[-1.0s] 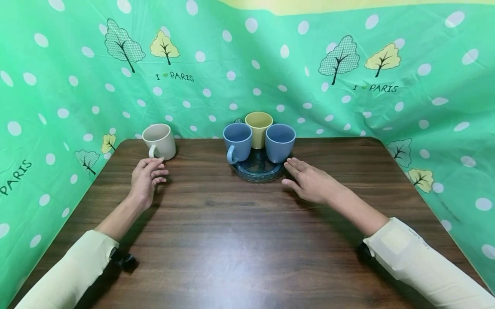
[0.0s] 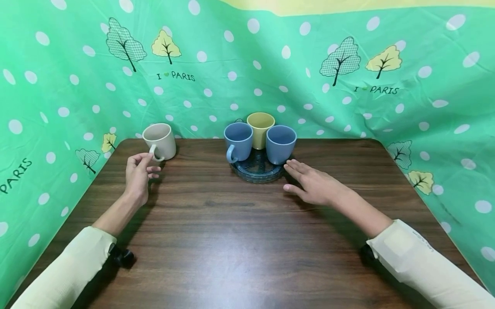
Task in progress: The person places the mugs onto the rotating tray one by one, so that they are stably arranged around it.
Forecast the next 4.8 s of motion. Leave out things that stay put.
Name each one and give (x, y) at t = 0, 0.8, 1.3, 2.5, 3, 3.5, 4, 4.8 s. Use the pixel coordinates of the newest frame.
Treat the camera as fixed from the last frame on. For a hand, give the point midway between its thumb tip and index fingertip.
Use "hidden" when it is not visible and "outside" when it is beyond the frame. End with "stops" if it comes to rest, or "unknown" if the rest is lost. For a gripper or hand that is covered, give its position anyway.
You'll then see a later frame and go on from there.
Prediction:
left hand: (154, 153) (158, 150) (161, 150) (162, 148) (161, 149) (158, 149) (162, 150) (168, 154)

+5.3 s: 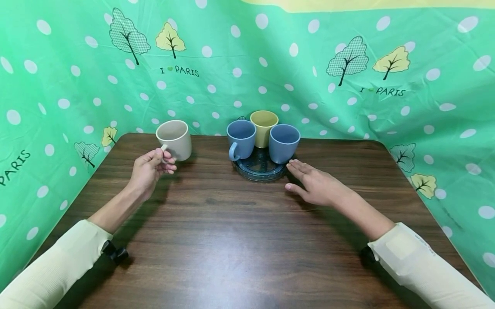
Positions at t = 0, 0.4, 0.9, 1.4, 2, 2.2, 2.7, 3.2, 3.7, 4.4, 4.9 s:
beige ceramic mug: (175, 141) (177, 141) (181, 143) (188, 145) (195, 147) (197, 148) (199, 149) (202, 152) (207, 156) (217, 158) (224, 160)
left hand: (172, 153) (175, 154) (179, 156) (185, 158) (190, 160) (192, 162) (192, 164) (194, 168) (199, 172) (207, 176) (214, 177)

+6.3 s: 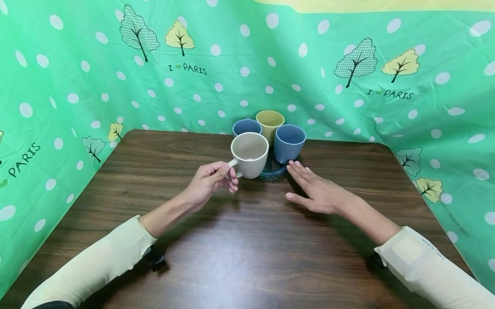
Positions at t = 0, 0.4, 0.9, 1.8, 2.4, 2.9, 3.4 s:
beige ceramic mug: (250, 155) (254, 155) (256, 153) (260, 151) (265, 152) stops
left hand: (239, 172) (243, 172) (246, 168) (252, 165) (258, 165) (260, 163) (261, 159)

